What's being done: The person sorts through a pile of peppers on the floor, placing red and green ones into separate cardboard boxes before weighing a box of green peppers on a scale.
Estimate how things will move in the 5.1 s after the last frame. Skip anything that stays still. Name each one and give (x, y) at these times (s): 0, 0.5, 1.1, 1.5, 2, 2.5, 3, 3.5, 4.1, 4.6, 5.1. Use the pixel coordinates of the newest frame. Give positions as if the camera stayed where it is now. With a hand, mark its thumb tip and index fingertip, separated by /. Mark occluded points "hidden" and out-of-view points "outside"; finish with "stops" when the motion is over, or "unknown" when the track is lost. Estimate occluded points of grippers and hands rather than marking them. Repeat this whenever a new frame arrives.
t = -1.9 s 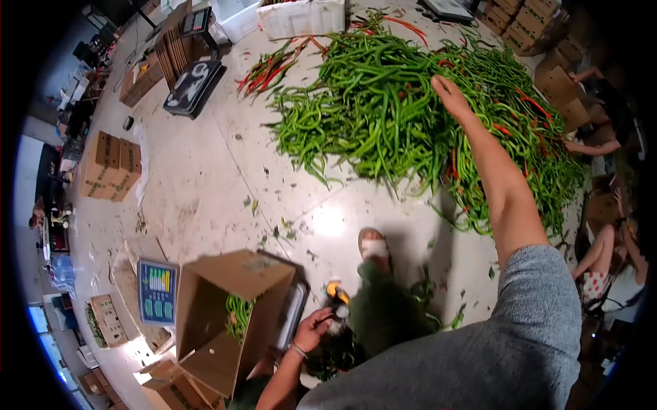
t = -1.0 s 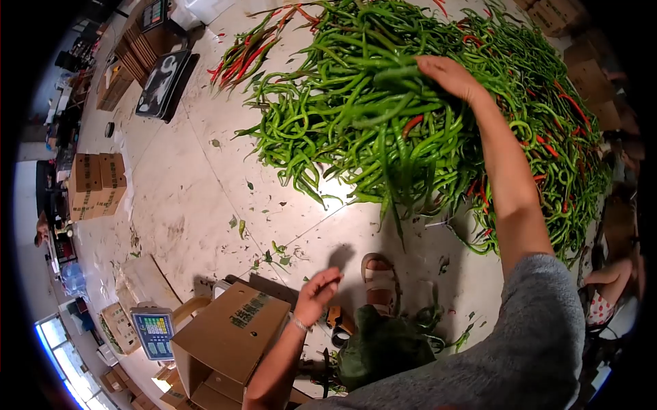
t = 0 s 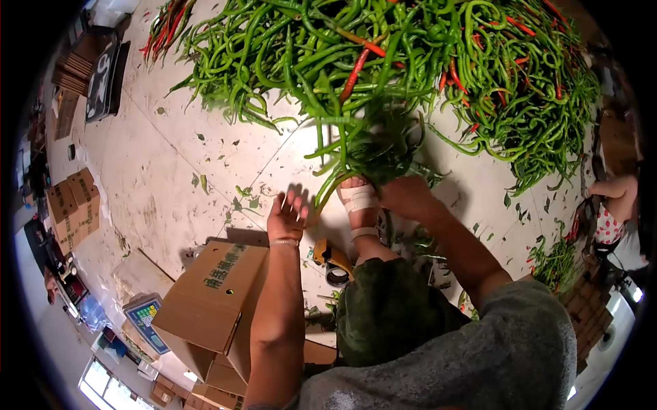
bunch of red and orange peppers: hidden hidden (346, 173) (313, 200) (305, 221) (322, 225) (318, 218) (324, 215) (316, 218) (304, 225) (292, 225)
handful of green peppers: (375, 154) (422, 151) (422, 151) (422, 151) hidden hidden hidden hidden hidden hidden hidden
handful of mixed red and green peppers: hidden hidden hidden hidden hidden (464, 60) (458, 53) (459, 56) (481, 93) (339, 130) hidden
left hand: (275, 200)/(283, 193) (285, 205)/(279, 192) (364, 186)/(371, 166) (296, 190)/(308, 188) (290, 214)/(299, 210) (307, 218)/(317, 217) (304, 209)/(312, 207) (310, 204)/(318, 203) (303, 208)/(310, 207) (289, 213)/(297, 206) (270, 213)/(273, 204)
right hand: (379, 196)/(377, 180) (371, 96)/(381, 88) (379, 202)/(372, 193) (454, 60)/(470, 29) (476, 123)/(486, 94) (454, 71)/(469, 63) (442, 61)/(465, 60) (449, 56)/(459, 48) (484, 90)/(474, 75) (342, 179)/(334, 138) (345, 156)/(342, 143)

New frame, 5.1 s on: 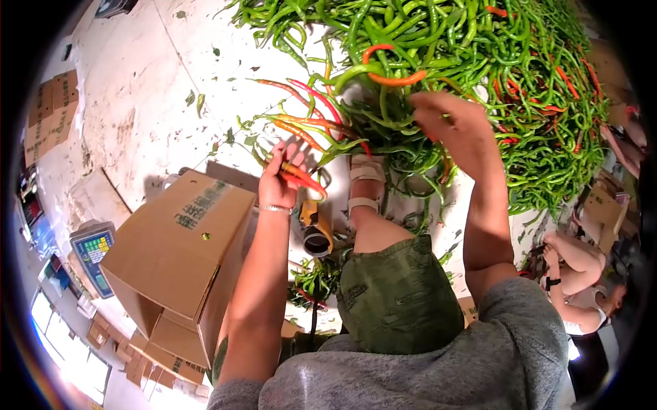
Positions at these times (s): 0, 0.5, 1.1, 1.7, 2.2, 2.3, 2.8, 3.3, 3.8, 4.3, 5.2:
bunch of red and orange peppers: (296, 174) (299, 184) (336, 175) (360, 178) (383, 160) (370, 158) (387, 161) (318, 171) (319, 177) (314, 186) outside
few long red and green peppers: hidden hidden (499, 143) (499, 143) (499, 143) (499, 143) (499, 143) (503, 138) (498, 141) (540, 137) outside
left hand: (276, 153)/(281, 145) (283, 170)/(290, 153) (342, 170)/(350, 151) (362, 151)/(378, 148) (397, 192)/(412, 150) (393, 197)/(404, 169) (401, 183)/(405, 158) (305, 161)/(308, 145) (311, 167)/(313, 155) (306, 179)/(307, 161) outside
right hand: (419, 115)/(417, 102) (439, 90)/(438, 78) (429, 148)/(435, 132) (433, 189)/(421, 167) (423, 94)/(422, 85) (426, 93)/(425, 85) (408, 159)/(408, 144) (492, 149)/(492, 136) (492, 152)/(488, 139) (552, 127)/(540, 118) unknown

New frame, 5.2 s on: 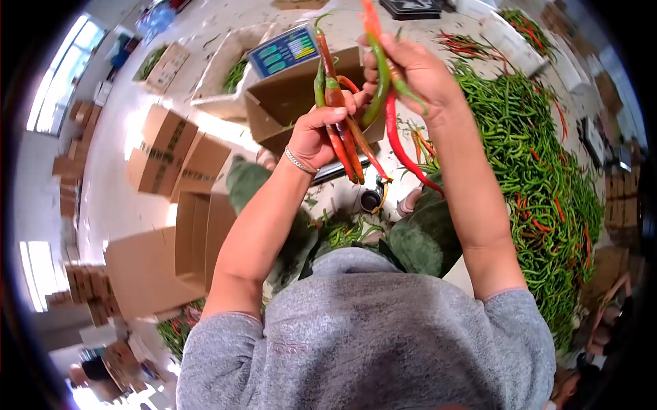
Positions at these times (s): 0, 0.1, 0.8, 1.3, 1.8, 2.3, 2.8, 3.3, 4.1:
bunch of red and orange peppers: (339, 115) (317, 137) (292, 211) (248, 202) (197, 221) (166, 244) (158, 257) (160, 247) (149, 252)
few long red and green peppers: (385, 82) (342, 108) (275, 170) hidden hidden hidden hidden hidden hidden
left hand: (339, 114)/(348, 105) (330, 134)/(333, 117) (274, 196)/(297, 178) (230, 197)/(239, 179) (192, 227)/(191, 198) (150, 250)/(141, 231) (142, 259)/(138, 247) (173, 243)/(162, 240) (155, 247)/(147, 242)
right hand: (387, 34)/(364, 43) (337, 63)/(323, 77) (250, 118)/(253, 127) (227, 168)/(224, 153) (249, 212)/(238, 199) (278, 195)/(276, 186) (279, 191)/(274, 183) (281, 190)/(277, 185) (297, 183)/(296, 177)

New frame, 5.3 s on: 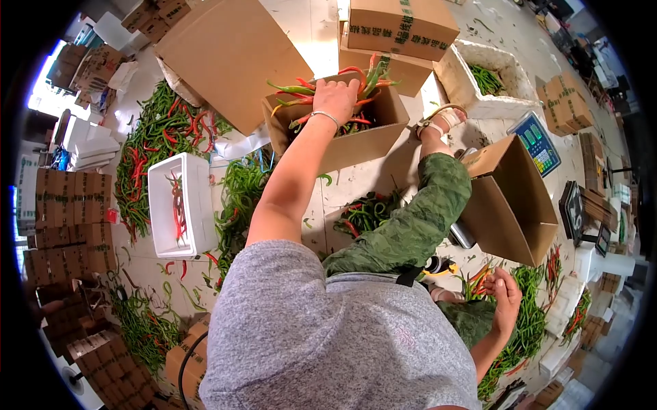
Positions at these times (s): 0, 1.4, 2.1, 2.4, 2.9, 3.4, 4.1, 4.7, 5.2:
bunch of red and orange peppers: hidden (484, 279) (484, 279) (481, 278) (492, 272) (494, 266) (492, 271) stops
left hand: (347, 100)/(350, 90) (443, 107)/(445, 92) (488, 284)/(488, 284) (486, 279)/(484, 279) (498, 278)/(497, 279) stops
right hand: (502, 280)/(498, 270) (512, 379)/(512, 374) (492, 302)/(491, 301) (479, 292)/(478, 292) (505, 285)/(505, 285) (504, 280)/(503, 283) (502, 287)/(498, 287) (486, 275)/(484, 276) (503, 285)/(499, 289)

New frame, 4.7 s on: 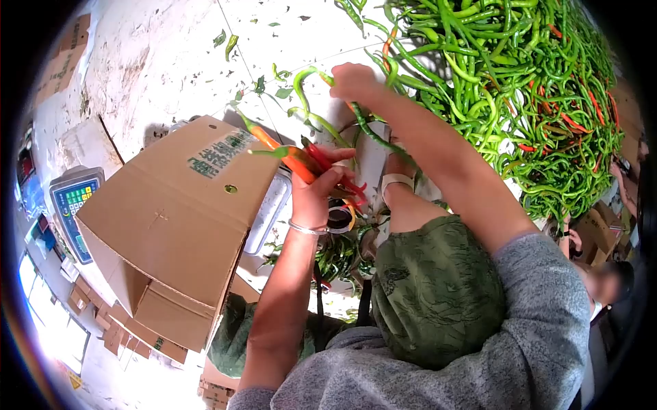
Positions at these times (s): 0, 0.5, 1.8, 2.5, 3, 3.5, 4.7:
bunch of red and orange peppers: (311, 166) (316, 135) (331, 150) (313, 157) (317, 162) (334, 156) (362, 147)
slender orange pepper: (388, 48) (388, 48) (388, 48) (411, 41) (495, 37) (530, 124) hidden
left hand: (338, 168)/(334, 156) (333, 137)/(330, 126) (343, 151)/(349, 134) (328, 158)/(325, 131) (332, 167)/(333, 137) (356, 167)/(361, 136) (390, 154)/(387, 127)
right hand: (338, 87)/(340, 84) (347, 81)/(361, 76) (345, 108)/(348, 102) (392, 58)/(391, 54) (499, 45)/(490, 25) (526, 129)/(521, 119) (563, 124)/(564, 119)

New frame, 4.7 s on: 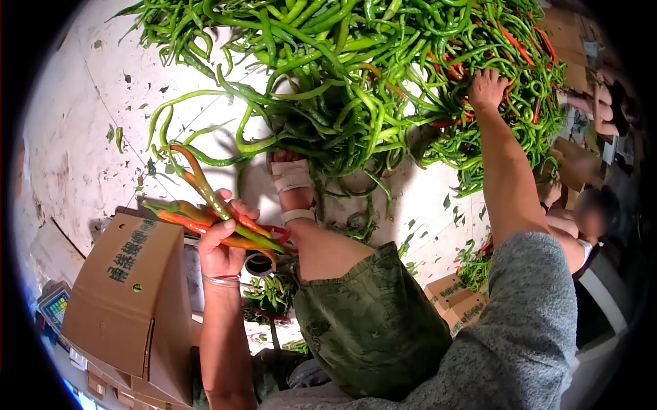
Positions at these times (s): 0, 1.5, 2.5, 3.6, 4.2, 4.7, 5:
bunch of red and orange peppers: (218, 217) (274, 169) (209, 200) (202, 187) (214, 192) (221, 206) (202, 205)
long red peppers: hidden hidden hidden (469, 91) (454, 109) (483, 125) (458, 84)
left hand: (229, 224)/(228, 192) (266, 187)/(281, 150) (204, 228)/(217, 171) (200, 213)/(205, 170) (204, 212)/(216, 169) (205, 220)/(232, 170) (188, 220)/(209, 178)
right hand: (479, 82)/(480, 76) (333, 212)/(321, 184) (478, 101)/(474, 91) (458, 93)/(459, 95) (445, 114)/(448, 109) (485, 122)/(490, 109) (451, 87)/(453, 78)

